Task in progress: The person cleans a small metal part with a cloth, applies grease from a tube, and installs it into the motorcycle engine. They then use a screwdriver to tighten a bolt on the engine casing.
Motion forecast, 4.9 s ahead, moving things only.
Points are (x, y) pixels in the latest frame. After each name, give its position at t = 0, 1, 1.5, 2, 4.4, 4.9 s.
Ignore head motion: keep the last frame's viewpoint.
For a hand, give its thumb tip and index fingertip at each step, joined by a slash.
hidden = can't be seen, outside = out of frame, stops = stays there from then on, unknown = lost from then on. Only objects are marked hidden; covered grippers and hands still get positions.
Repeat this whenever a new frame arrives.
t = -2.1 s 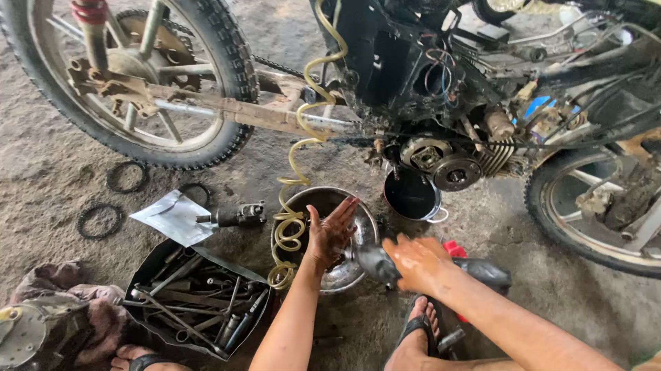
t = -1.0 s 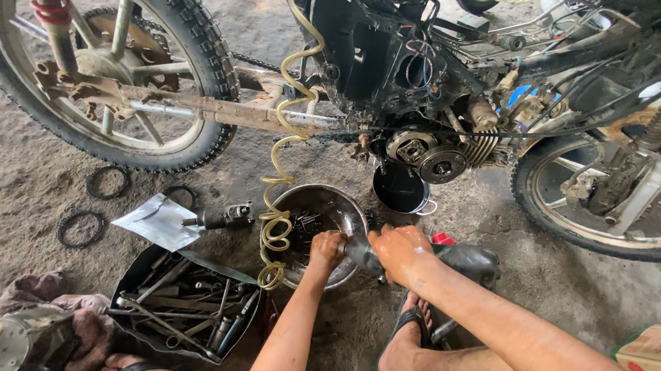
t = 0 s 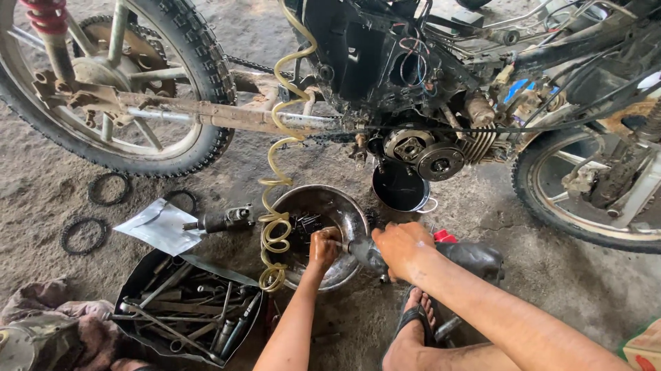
dark plastic bottle: (442, 259) (435, 265) (435, 265) (425, 267) hidden hidden
left hand: (333, 243)/(337, 240) (335, 223)/(339, 229) (287, 214)/(333, 204) (327, 214)/(328, 209) (340, 236)/(343, 225) (220, 203)/(223, 167)

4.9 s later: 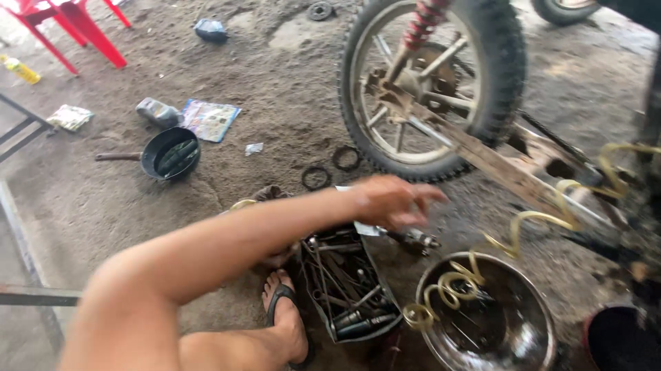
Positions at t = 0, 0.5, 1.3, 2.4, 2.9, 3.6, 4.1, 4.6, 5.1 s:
metal engine side cover: (248, 208) (239, 212) (190, 176) (202, 357) (189, 338) (189, 338) hidden hidden hidden
dirty pinkish-brown rag: (275, 256) (275, 256) (275, 256) (275, 256) (275, 256) (247, 215) (292, 225) (336, 268) (317, 265)
small round metal cover: hidden hidden hidden hidden hidden hidden (522, 337) (414, 301) (382, 295)
left hand: (424, 228)/(443, 201) (247, 237)/(242, 183) (159, 195)/(167, 177) outside/(213, 370) (188, 364)/(197, 356) (267, 231)/(263, 212) (278, 185)/(288, 182) (361, 257)/(369, 249) (375, 272)/(365, 266)

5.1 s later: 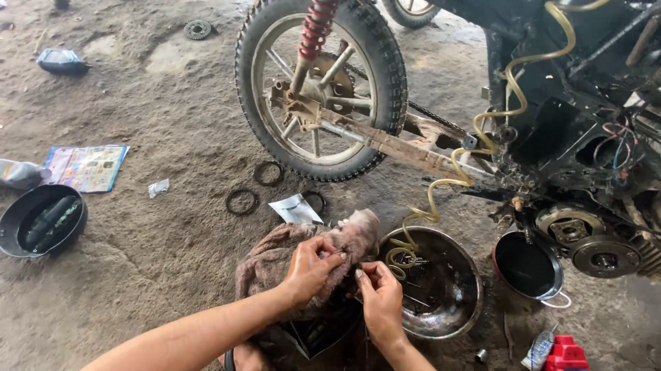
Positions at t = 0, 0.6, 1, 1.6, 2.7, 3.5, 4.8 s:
dirty pinkish-brown rag: (294, 263) (291, 263) (287, 265) (278, 266) (279, 264) (270, 264) (268, 268)
small round metal cover: (354, 276) (367, 252) (352, 270) (353, 264) (355, 265) (364, 262) (372, 251)
left hand: (344, 258)/(333, 256) (316, 252)/(312, 256) (350, 258)/(343, 247) (340, 255)/(328, 259) (345, 258)/(335, 250) (329, 261)/(322, 212) (341, 265)/(336, 231)
right hand: (358, 271)/(356, 271) (382, 254)/(380, 254) (361, 263)/(358, 261) (367, 264)/(364, 262) (367, 260)/(363, 255) (375, 255)/(373, 254) (387, 256)/(386, 250)

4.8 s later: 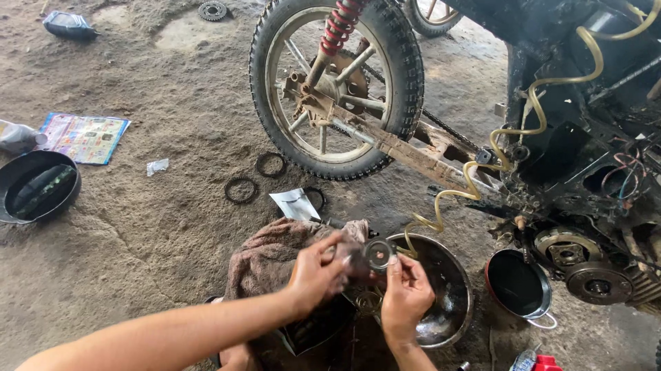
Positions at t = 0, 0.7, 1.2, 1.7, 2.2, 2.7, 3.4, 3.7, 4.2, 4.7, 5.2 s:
small round metal cover: (378, 254) (364, 261) (378, 251) (359, 260) (362, 261) (368, 263) (372, 253) (355, 262) (363, 258) (348, 271) (365, 261)
left hand: (347, 264)/(344, 230) (338, 277)/(353, 233) (337, 308)/(363, 269) (346, 255)/(342, 222) (342, 281)/(348, 234) (341, 295)/(357, 255) (340, 257)/(328, 224) (342, 258)/(333, 218) (330, 277)/(347, 243) (323, 262)/(332, 217) (323, 257)/(319, 210)
right hand: (393, 260)/(393, 254) (382, 258)/(374, 255) (396, 254)/(388, 253) (377, 259)/(368, 252) (380, 261)/(371, 259) (384, 262)/(374, 261) (388, 259)/(381, 253) (372, 264)/(363, 256) (380, 262)/(371, 257) (367, 267)/(358, 263) (384, 260)/(377, 255)

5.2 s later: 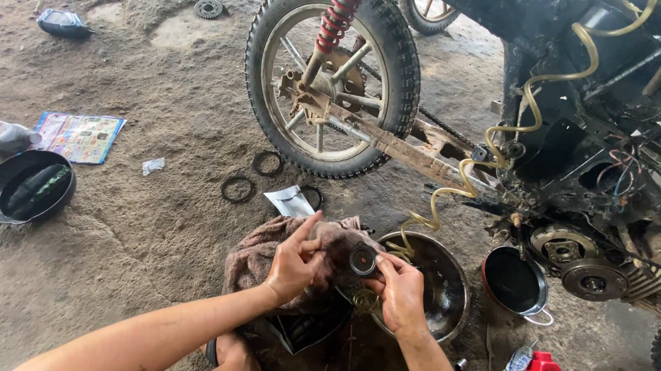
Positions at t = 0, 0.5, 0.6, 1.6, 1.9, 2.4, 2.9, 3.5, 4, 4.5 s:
dirty pinkish-brown rag: (281, 260) (284, 256) (284, 256) (278, 261) (279, 261) (281, 262) (281, 261) (280, 261) (279, 277) (281, 278)
small round metal cover: (362, 260) (364, 264) (371, 260) (370, 254) (367, 256) (360, 257) (358, 256) (349, 266) (366, 270) (366, 269)
left hand: (320, 256)/(316, 210) (333, 283)/(348, 240) (329, 290)/(351, 255) (331, 260)/(326, 226) (337, 277)/(337, 231) (340, 277)/(339, 228) (340, 276)/(334, 230) (325, 263)/(321, 222) (300, 250)/(308, 237) (314, 241)/(317, 233)
right hand: (381, 258)/(374, 253) (383, 260)/(377, 256) (388, 258)/(382, 254) (388, 258)/(382, 251) (382, 260)/(382, 259) (362, 265)/(366, 262) (354, 271)/(368, 242) (346, 286)/(340, 256) (378, 282)/(360, 256) (395, 268)/(361, 241)

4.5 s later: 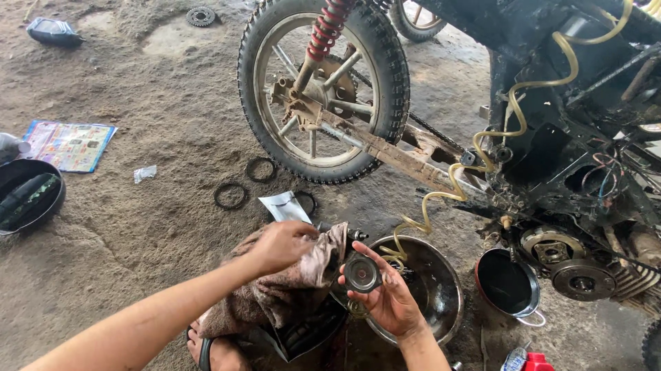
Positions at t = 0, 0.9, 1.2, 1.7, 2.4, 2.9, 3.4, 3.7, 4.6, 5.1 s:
dirty pinkish-brown rag: (277, 282) (270, 257) (270, 253) (285, 233) (296, 244) stops
small round metal cover: (362, 272) (339, 267) (339, 266) (330, 252) (395, 286) (484, 310) (519, 313) (532, 320) (548, 334) (543, 335)
white and blue RTV tube: (515, 360) (515, 360) (515, 360) (515, 360) (504, 358) (522, 368) outside outside (655, 343) outside
left hand: (310, 246)/(313, 237) (339, 266)/(341, 264) (337, 267)/(338, 267) (328, 248)/(334, 248) (395, 286)/(393, 278) (485, 312)/(483, 310) (520, 313)/(520, 311) (532, 319)/(533, 316) (543, 335)/(552, 331) (556, 341)/(550, 328)
right hand: (389, 271)/(357, 245) (316, 281)/(317, 258) (300, 285)/(301, 269) (301, 289)/(301, 281) (491, 366)/(498, 364) outside outside outside (630, 338)/(612, 329) (619, 337)/(608, 332)

